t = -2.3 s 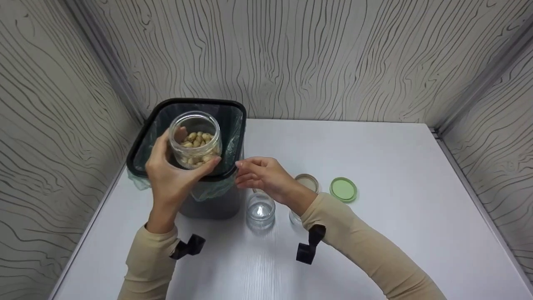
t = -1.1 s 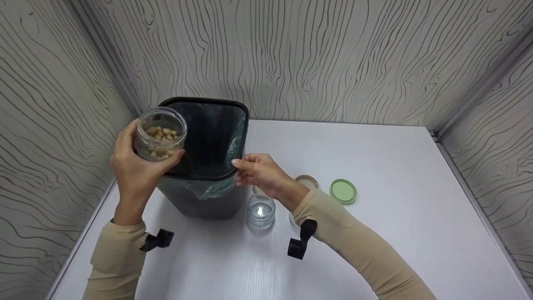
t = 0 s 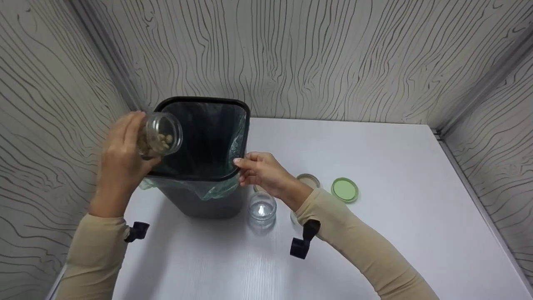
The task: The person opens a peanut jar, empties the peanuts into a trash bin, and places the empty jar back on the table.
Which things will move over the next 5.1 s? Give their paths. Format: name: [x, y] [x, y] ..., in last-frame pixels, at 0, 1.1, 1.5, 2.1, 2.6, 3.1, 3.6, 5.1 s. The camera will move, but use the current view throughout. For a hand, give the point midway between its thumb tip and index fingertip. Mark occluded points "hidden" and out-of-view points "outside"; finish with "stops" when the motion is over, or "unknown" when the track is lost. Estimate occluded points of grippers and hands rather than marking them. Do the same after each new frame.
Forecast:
left hand: [157, 142] [153, 133] [153, 132] [152, 132] [154, 132] [158, 131] [156, 131] [166, 135]

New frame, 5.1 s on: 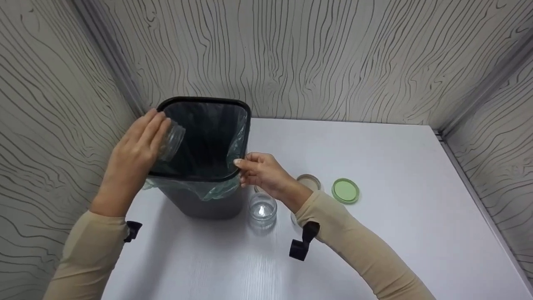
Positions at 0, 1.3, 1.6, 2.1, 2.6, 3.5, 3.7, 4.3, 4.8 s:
clear peanut jar: [167, 139] [166, 137] [170, 137] [180, 141] [170, 136] [174, 134] [172, 133] [174, 134] [174, 140]
left hand: [167, 135] [164, 135] [168, 134] [181, 138] [178, 135] [174, 132] [170, 130] [168, 135] [172, 147]

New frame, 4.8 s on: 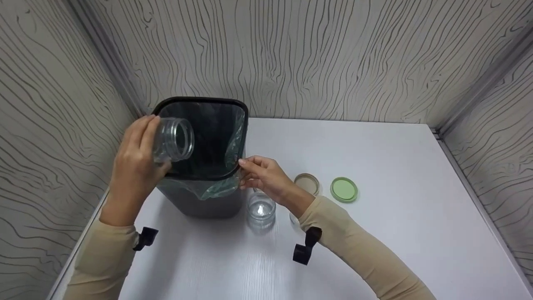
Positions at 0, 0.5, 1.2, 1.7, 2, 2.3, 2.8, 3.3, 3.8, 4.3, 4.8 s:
clear peanut jar: [172, 139] [167, 139] [168, 141] [173, 144] [175, 145] [179, 148] [188, 153] [197, 158] [209, 162] [233, 165] [263, 175]
left hand: [170, 147] [165, 147] [171, 148] [178, 153] [180, 154] [185, 157] [195, 160] [203, 166] [215, 169] [239, 170] [268, 182]
right hand: [247, 173] [251, 176] [257, 185] [261, 189] [263, 192] [268, 195] [274, 200] [282, 202] [290, 203] [297, 203] [302, 205]

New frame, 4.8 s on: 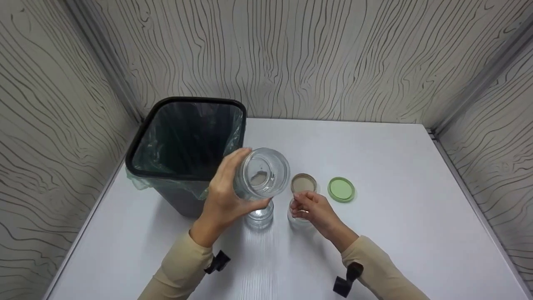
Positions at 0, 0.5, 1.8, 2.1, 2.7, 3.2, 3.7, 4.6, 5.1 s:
clear peanut jar: [261, 175] [273, 182] [299, 197] [306, 198] [317, 204] [329, 215] [341, 223] [347, 228] [349, 225]
left hand: [266, 182] [280, 189] [308, 204] [314, 205] [325, 213] [337, 223] [348, 229] [355, 235] [355, 234]
right hand: [299, 205] [309, 204] [330, 206] [335, 205] [343, 202] [356, 206] [365, 207] [368, 207] [372, 209]

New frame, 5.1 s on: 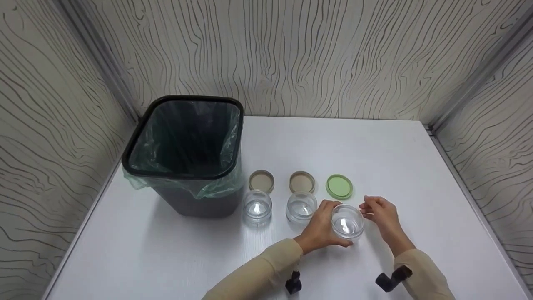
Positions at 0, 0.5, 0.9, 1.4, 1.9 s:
clear peanut jar: [347, 223] [347, 219] [346, 217] [347, 212] [347, 211]
left hand: [354, 231] [353, 226] [353, 225] [352, 221] [350, 219]

